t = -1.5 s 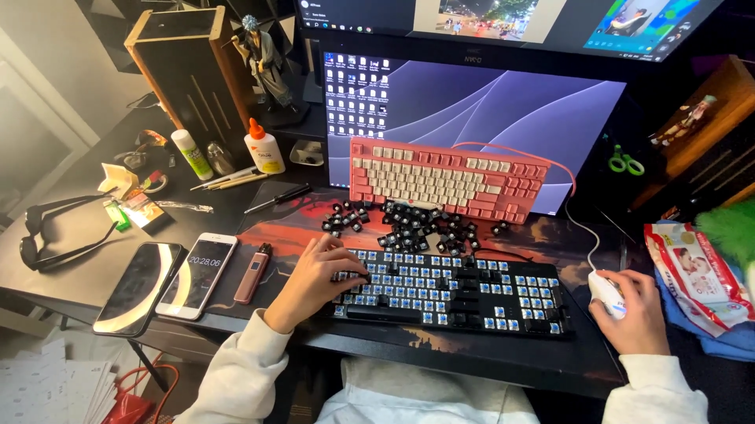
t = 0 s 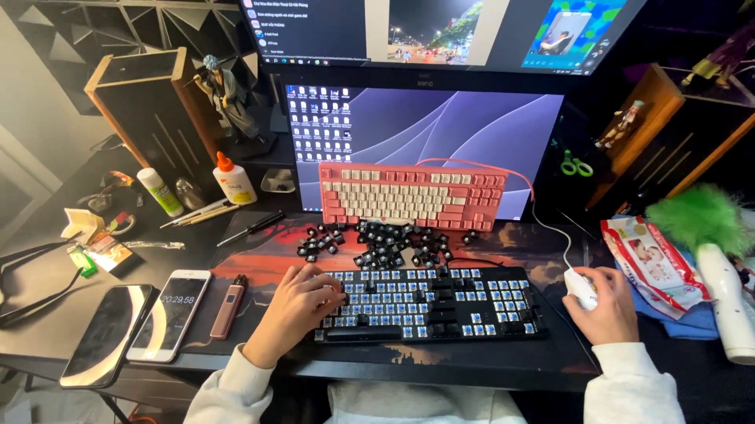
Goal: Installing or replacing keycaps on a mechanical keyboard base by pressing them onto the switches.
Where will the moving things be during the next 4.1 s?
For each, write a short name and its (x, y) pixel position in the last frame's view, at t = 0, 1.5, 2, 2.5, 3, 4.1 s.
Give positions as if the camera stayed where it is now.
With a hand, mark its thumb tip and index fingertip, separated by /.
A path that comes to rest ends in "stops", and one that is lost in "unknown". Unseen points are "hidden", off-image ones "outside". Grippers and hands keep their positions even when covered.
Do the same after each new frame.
left hand: (344, 301)/(336, 302) (367, 347)/(357, 267) (373, 338)/(366, 263) (357, 248)/(345, 237) (323, 249)/(319, 236) (318, 240)/(320, 237)

